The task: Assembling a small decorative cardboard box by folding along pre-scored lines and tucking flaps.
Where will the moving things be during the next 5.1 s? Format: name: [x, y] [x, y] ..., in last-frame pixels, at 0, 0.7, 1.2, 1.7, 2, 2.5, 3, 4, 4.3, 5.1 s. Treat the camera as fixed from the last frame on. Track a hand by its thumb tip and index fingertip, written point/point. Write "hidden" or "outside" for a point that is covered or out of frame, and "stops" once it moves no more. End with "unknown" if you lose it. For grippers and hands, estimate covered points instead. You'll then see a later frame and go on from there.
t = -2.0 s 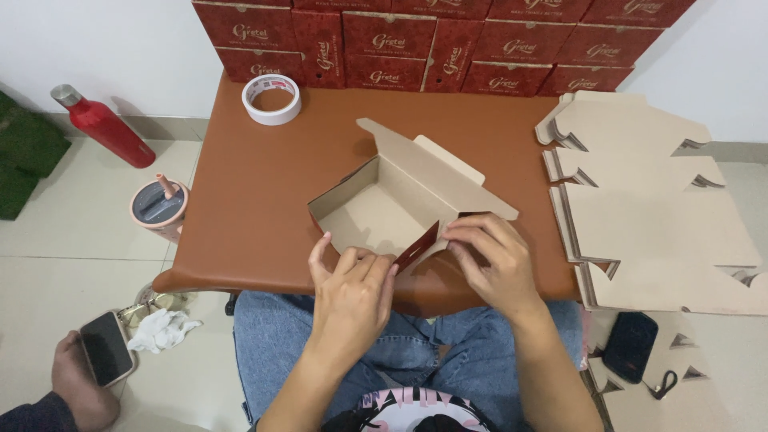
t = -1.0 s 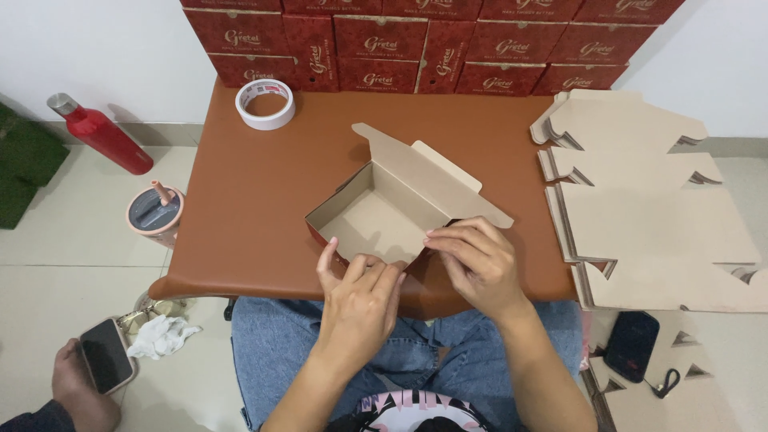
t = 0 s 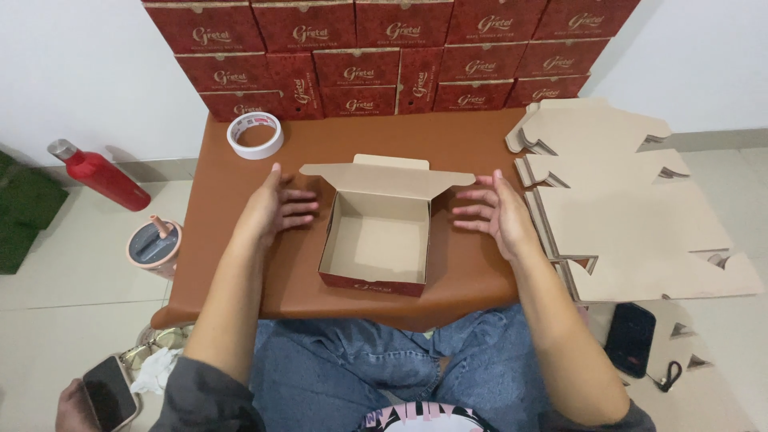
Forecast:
red and kraft patterned cardboard box: [378, 234] [388, 243] [390, 267] [387, 263] [391, 265] [389, 263] [386, 265] [384, 268] [385, 249] outside
left hand: [273, 162]/[290, 177] [289, 191]/[293, 177] [320, 277]/[309, 242] [331, 286]/[318, 246] [330, 286]/[320, 245] [340, 312]/[316, 241] [347, 310]/[355, 278] [345, 320]/[356, 309] [349, 307]/[352, 278] outside
right hand: [501, 170]/[477, 179] [481, 189]/[484, 178] [458, 274]/[472, 250] [449, 287]/[461, 261] [445, 289]/[463, 258] [469, 275]/[464, 235] [432, 314]/[428, 286] [432, 317]/[420, 300] [425, 306]/[420, 277] outside

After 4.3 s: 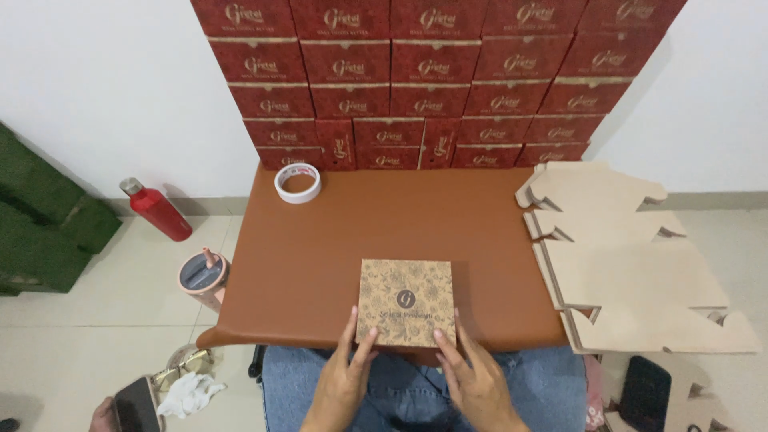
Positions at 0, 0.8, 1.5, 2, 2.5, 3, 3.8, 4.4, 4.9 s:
red and kraft patterned cardboard box: [407, 302] outside outside outside hidden hidden hidden hidden hidden
flat die-cut cardboard box blank: [618, 256] [618, 256] [618, 256] [618, 256] [618, 256] [618, 256] [664, 244] [530, 261] [416, 253]
left hand: [371, 357]/[376, 329] outside outside [354, 79]/[347, 46] [424, 305]/[416, 272] [509, 320]/[515, 287] [583, 343]/[583, 293] [414, 376]/[382, 310] [355, 339]/[361, 335]
right hand: [444, 359]/[440, 331] outside outside [399, 86]/[409, 31] [446, 298]/[446, 268] [567, 327]/[573, 310] [666, 331]/[664, 325] [435, 342]/[430, 328] [473, 339]/[457, 326]

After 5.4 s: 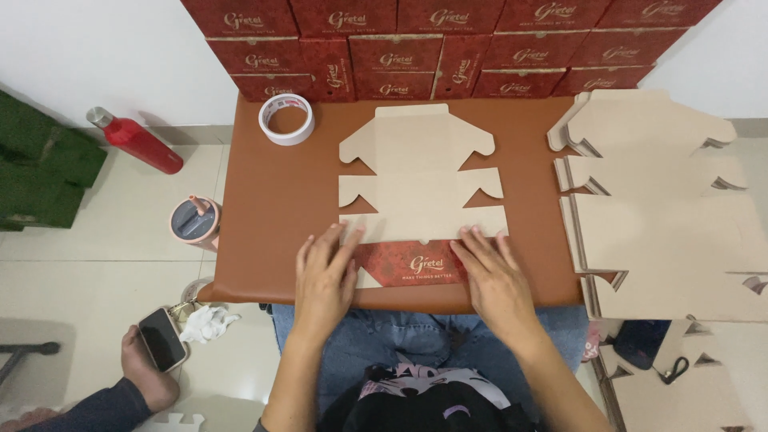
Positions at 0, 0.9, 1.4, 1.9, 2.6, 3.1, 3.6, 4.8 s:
flat die-cut cardboard box blank: [419, 204] [429, 233] [450, 307] [397, 240] [398, 226] [434, 237] [453, 283] [423, 261]
left hand: [351, 264]/[362, 230] [379, 327]/[376, 245] [340, 316]/[355, 300] [353, 238]/[336, 222] [344, 229]/[340, 203] [368, 223]/[347, 159] [343, 257]/[357, 245] [367, 229]/[362, 209]
right hand: [468, 268]/[453, 245] [451, 313]/[470, 239] [525, 320]/[513, 292] [482, 232]/[502, 192] [377, 268]/[377, 219] [484, 214]/[508, 166] [520, 246]/[498, 244] [353, 280]/[374, 228]

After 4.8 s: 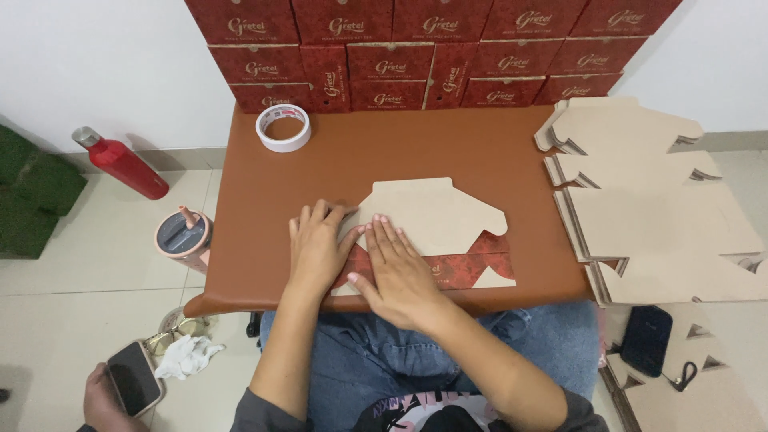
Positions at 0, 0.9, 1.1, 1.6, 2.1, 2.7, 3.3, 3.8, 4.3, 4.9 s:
flat die-cut cardboard box blank: [422, 238] [404, 240] [419, 239] [419, 240] [417, 238] [415, 237] [427, 237] [426, 236] [426, 240] [398, 249]
left hand: [363, 231]/[357, 213] [363, 231]/[369, 177] [367, 235]/[365, 202] [366, 232]/[376, 210] [404, 246]/[393, 201] [406, 247]/[390, 199] [429, 275]/[404, 228] [408, 204]/[394, 167] [384, 176]/[388, 162] [286, 226]/[279, 210]
right hand: [350, 279]/[369, 230] [432, 216]/[414, 192] [397, 223]/[372, 194] [486, 227]/[491, 204] [427, 268]/[431, 228] [430, 256]/[439, 215] [437, 277]/[452, 229] [442, 274]/[454, 226] [422, 322]/[420, 280] [489, 276]/[473, 259]

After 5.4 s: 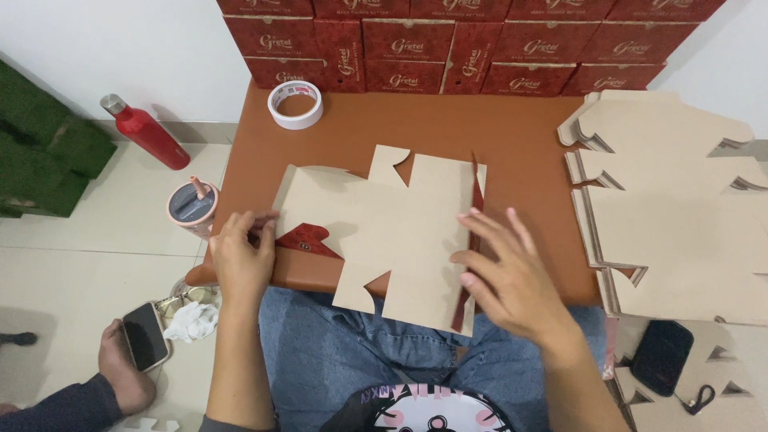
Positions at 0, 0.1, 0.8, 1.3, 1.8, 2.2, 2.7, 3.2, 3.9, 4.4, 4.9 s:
flat die-cut cardboard box blank: [386, 234] [391, 230] [412, 227] [400, 229] [394, 229] [391, 232] [435, 232] [443, 238] [445, 234] [425, 241] [390, 230]
left hand: [275, 227]/[270, 227] [272, 228]/[266, 227] [438, 342]/[435, 279] [312, 274]/[290, 228] [297, 259]/[302, 251] [310, 288]/[313, 292] [376, 300]/[396, 256] [395, 265]/[376, 212] [391, 256]/[376, 207] [381, 270]/[333, 219] [293, 261]/[238, 231]
right hand: [463, 274]/[454, 261] [504, 272]/[491, 262] [527, 324]/[510, 286] [526, 291]/[514, 261] [334, 175]/[322, 148] [353, 132]/[345, 132] [410, 130]/[392, 135] [401, 158]/[392, 135] [403, 155]/[394, 135] [403, 96]/[386, 89] [484, 302]/[466, 252]

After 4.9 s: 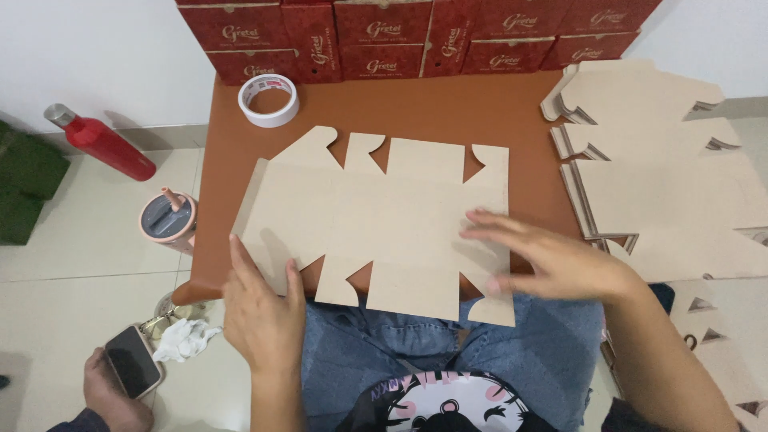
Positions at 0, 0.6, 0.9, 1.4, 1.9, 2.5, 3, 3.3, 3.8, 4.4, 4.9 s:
flat die-cut cardboard box blank: [386, 222] [392, 204] [398, 201] [394, 199] [390, 200] [384, 209] [380, 205] [379, 206] [404, 189] [407, 183] [393, 184]
left hand: [288, 264]/[226, 239] [422, 284]/[409, 248] [417, 258]/[413, 241] [400, 232]/[400, 196] [341, 297]/[377, 244] [369, 243]/[363, 230] [343, 240]/[346, 226] [340, 240]/[349, 210] [343, 236]/[364, 165] [433, 347]/[439, 314] [416, 273]/[405, 237]
right hand: [490, 285]/[466, 236] [503, 242]/[526, 204] [510, 273]/[500, 241] [453, 284]/[457, 240] [462, 281]/[467, 238] [415, 292]/[439, 239] [359, 301]/[359, 253] [334, 303]/[337, 256] [517, 275]/[518, 242] [387, 298]/[376, 269] [454, 309]/[456, 267]

